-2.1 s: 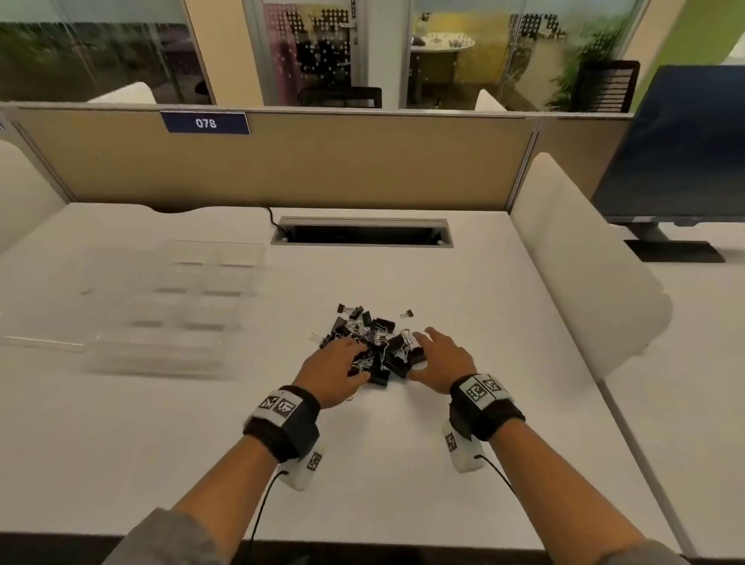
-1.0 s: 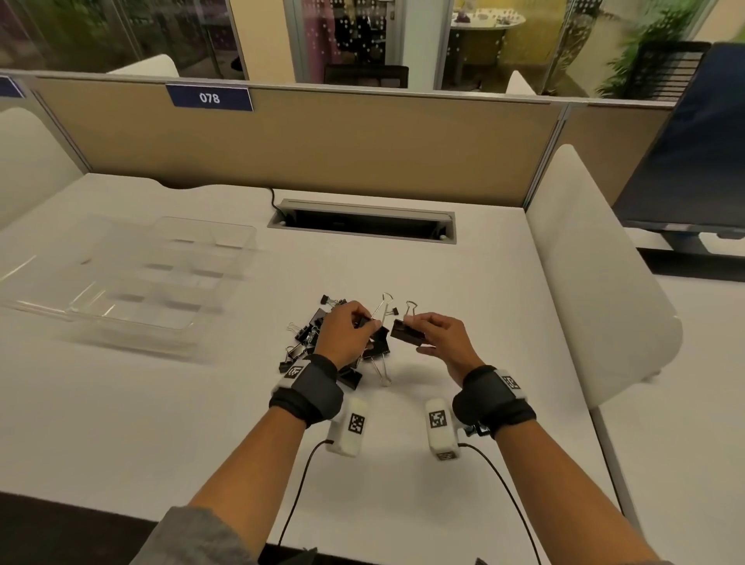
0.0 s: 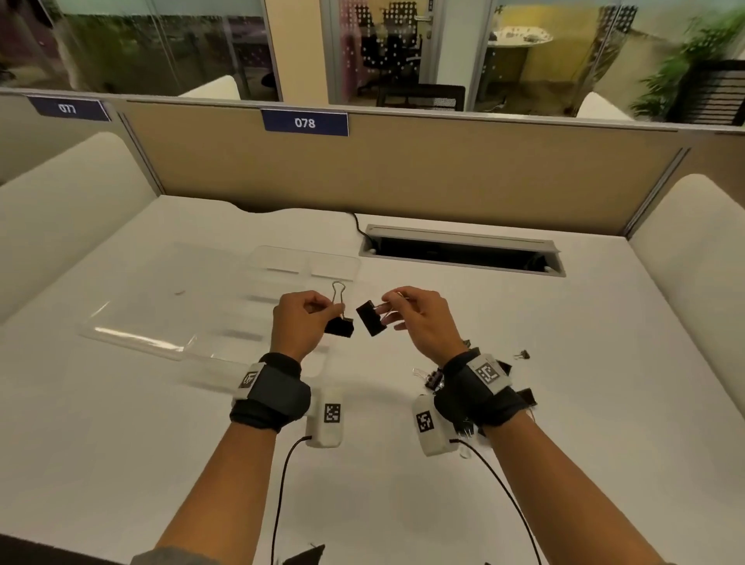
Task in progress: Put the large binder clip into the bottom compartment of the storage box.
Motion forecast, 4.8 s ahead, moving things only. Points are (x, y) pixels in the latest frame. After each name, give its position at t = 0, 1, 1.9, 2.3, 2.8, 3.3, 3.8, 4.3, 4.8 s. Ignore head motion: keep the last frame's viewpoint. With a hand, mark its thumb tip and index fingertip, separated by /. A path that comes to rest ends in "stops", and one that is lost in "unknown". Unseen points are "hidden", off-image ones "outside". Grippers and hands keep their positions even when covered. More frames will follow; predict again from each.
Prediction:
large black binder clip: (339, 325) (289, 364) stops
large black binder clip: (371, 317) (307, 357) stops
large black binder clip: hidden hidden hidden hidden hidden hidden (432, 355) (434, 345) (384, 336)
large black binder clip: hidden hidden (494, 432) (494, 432) (494, 432) (488, 417) (491, 419) (501, 383) (464, 359)
left hand: (338, 305)/(331, 309) (282, 337)/(279, 328) (485, 415)/(477, 389) (493, 392)/(480, 373) (479, 370)/(474, 357) (435, 352)/(450, 348) (441, 356)/(441, 367) (445, 343)/(441, 349) (362, 325)/(360, 320)
right hand: (390, 294)/(378, 300) (335, 330)/(336, 325) (517, 420)/(512, 390) (529, 403)/(529, 374) (501, 403)/(509, 384) (480, 429)/(499, 418) (489, 398)/(495, 410) (510, 368)/(513, 366) (456, 339)/(455, 330)

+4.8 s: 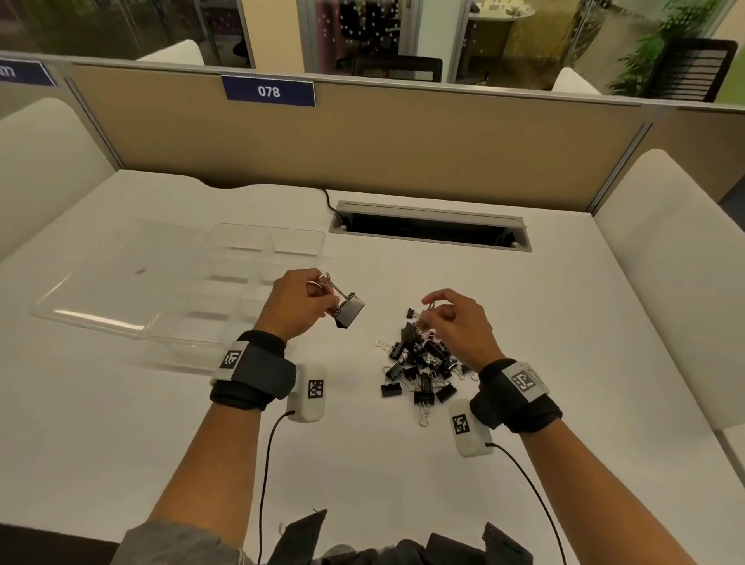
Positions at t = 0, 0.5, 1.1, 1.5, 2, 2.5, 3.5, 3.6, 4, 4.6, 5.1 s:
large black binder clip: (348, 310) (243, 313) (245, 338) (260, 337) (245, 330) stops
large black binder clip: (426, 331) (284, 302) (272, 343) stops
left hand: (325, 299)/(324, 294) (229, 295)/(234, 286) (246, 317)/(260, 308) (248, 319)/(256, 310) (335, 303)/(334, 295) (410, 359)/(423, 337) (439, 350)/(437, 337) (435, 348)/(433, 335) (408, 354)/(410, 337) (454, 360)/(443, 352) (439, 367)/(440, 358)
right hand: (419, 312)/(419, 303) (302, 284)/(296, 278) (281, 311)/(276, 313) (284, 314)/(285, 307) (376, 337)/(379, 321) (450, 359)/(454, 347) (489, 349)/(495, 348) (493, 346)/(497, 347) (473, 357)/(472, 352) (489, 372)/(495, 349) (494, 354)/(499, 335)

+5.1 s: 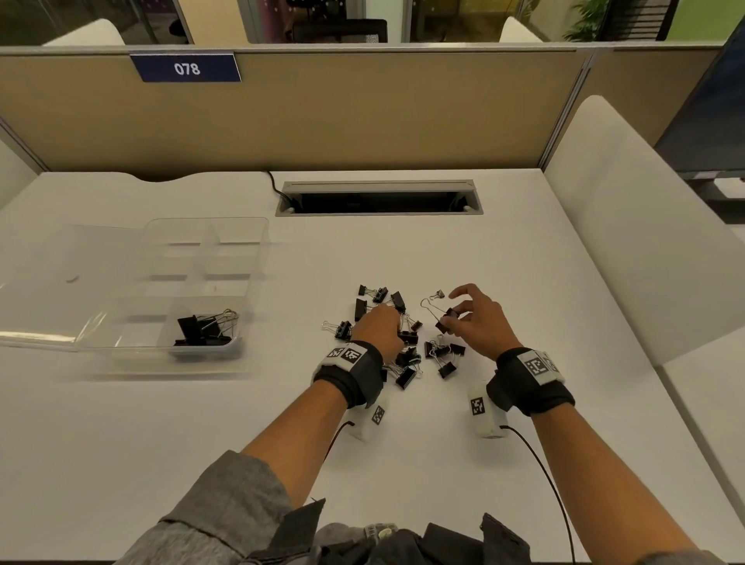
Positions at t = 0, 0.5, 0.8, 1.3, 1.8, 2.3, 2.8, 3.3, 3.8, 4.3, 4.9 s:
black binder clip: hidden hidden hidden (395, 300) (318, 295) (203, 298) (145, 304) (132, 336) (138, 338) stops
black binder clip: (446, 320) (446, 327) (446, 322) (430, 309) (352, 292) (243, 295) (183, 295) (135, 329) (156, 326) stops
left hand: (392, 340)/(394, 331) (425, 332)/(398, 325) (417, 338)/(399, 315) (402, 317)/(391, 305) (319, 281)/(316, 285) (184, 281)/(187, 285) (122, 273)/(134, 288) (112, 308)/(111, 326) (113, 284)/(112, 278) (251, 279)/(252, 275) (353, 328)/(351, 323)
right hand: (444, 320)/(448, 301) (447, 320)/(442, 317) (446, 309)/(443, 312) (434, 303)/(441, 289) (371, 275)/(361, 278) (258, 274)/(263, 275) (205, 274)/(208, 272) (146, 304)/(147, 307) (215, 287)/(223, 278) (367, 330)/(374, 309) (396, 333)/(403, 313)

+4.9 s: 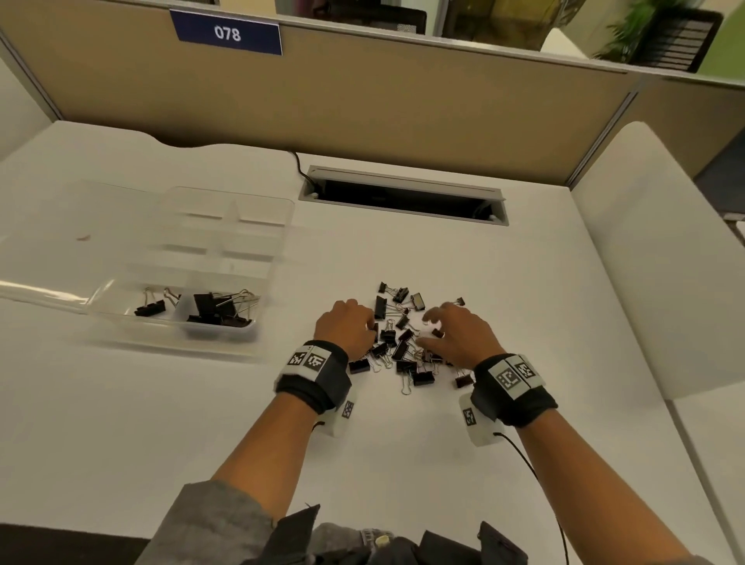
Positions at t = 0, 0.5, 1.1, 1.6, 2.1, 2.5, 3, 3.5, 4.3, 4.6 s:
black binder clip: (381, 308) (377, 307) (372, 307) (362, 298) (357, 294) (358, 293) (353, 292) (337, 290) (349, 300) (352, 312)
medium black binder clip: (418, 302) (422, 313) (438, 317) stops
left hand: (373, 325)/(370, 320) (378, 319)/(381, 310) (387, 305)/(376, 307) (366, 286)/(362, 297) (363, 281)/(357, 291) (364, 280)/(358, 288) (358, 278)/(352, 289) (342, 275)/(337, 281) (355, 286)/(346, 293) (354, 299)/(344, 299)
right hand: (417, 336)/(423, 317) (419, 323)/(421, 305) (425, 331)/(428, 310) (434, 361)/(435, 333) (400, 359)/(396, 333) (370, 357)/(370, 332) (369, 343)/(376, 323) (355, 333)/(360, 312) (396, 323)/(398, 320) (398, 324)/(396, 311)

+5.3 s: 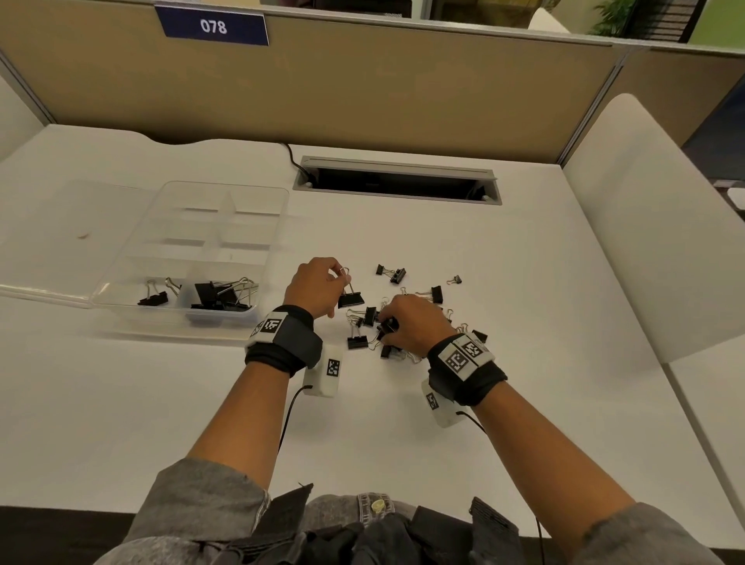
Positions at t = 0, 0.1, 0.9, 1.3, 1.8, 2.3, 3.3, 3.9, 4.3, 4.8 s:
black binder clip: (350, 299) (349, 300) (364, 303) (386, 304) (396, 304) (371, 283) (150, 290) (154, 283) stops
left hand: (347, 274)/(344, 281) (347, 275)/(344, 282) (364, 279)/(361, 285) (383, 279)/(380, 286) (390, 279)/(388, 285) (363, 256)/(360, 261) (139, 264)/(133, 273) (165, 285)/(168, 286) (144, 265)/(143, 252) (130, 254)/(140, 254)
right hand: (383, 333)/(381, 320) (381, 328)/(378, 315) (447, 343)/(449, 311) (468, 352)/(471, 331) (463, 335)/(464, 325) (377, 273)/(372, 268) (257, 280)/(260, 274) (283, 287)/(287, 281) (284, 284)/(288, 279) (294, 282)/(297, 276)

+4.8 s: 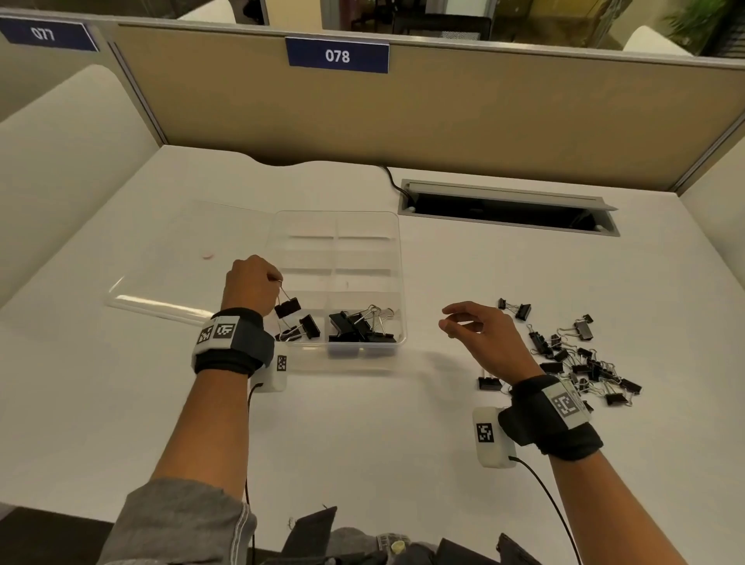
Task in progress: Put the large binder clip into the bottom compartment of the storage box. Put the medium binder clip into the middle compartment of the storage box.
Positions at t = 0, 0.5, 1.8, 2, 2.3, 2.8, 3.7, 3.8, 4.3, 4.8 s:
black binder clip: (287, 306) (294, 324) hidden hidden hidden hidden hidden hidden hidden hidden
medium black binder clip: hidden hidden (520, 365) (518, 362) (515, 344) (523, 339) (476, 303) (468, 298) (444, 288) (362, 256)
medium black binder clip: (523, 311) (523, 311) (523, 311) (524, 311) (534, 315) (559, 318) (503, 299) (492, 293) (456, 276) (394, 259)
left hand: (272, 281)/(278, 281) (284, 311)/(287, 311) (534, 370)/(509, 365) (535, 369)/(514, 355) (536, 360)/(519, 340) (526, 348)/(521, 335) (459, 312)/(463, 301) (454, 307)/(457, 297) (420, 282)/(423, 278) (347, 247)/(353, 248)
right hand: (444, 321)/(443, 313) (446, 321)/(444, 312) (546, 323)/(544, 299) (525, 317)/(532, 300) (536, 324)/(538, 309) (564, 318)/(560, 307) (515, 290)/(515, 283) (509, 288)/(511, 274) (487, 270)/(476, 265) (416, 245)/(407, 235)

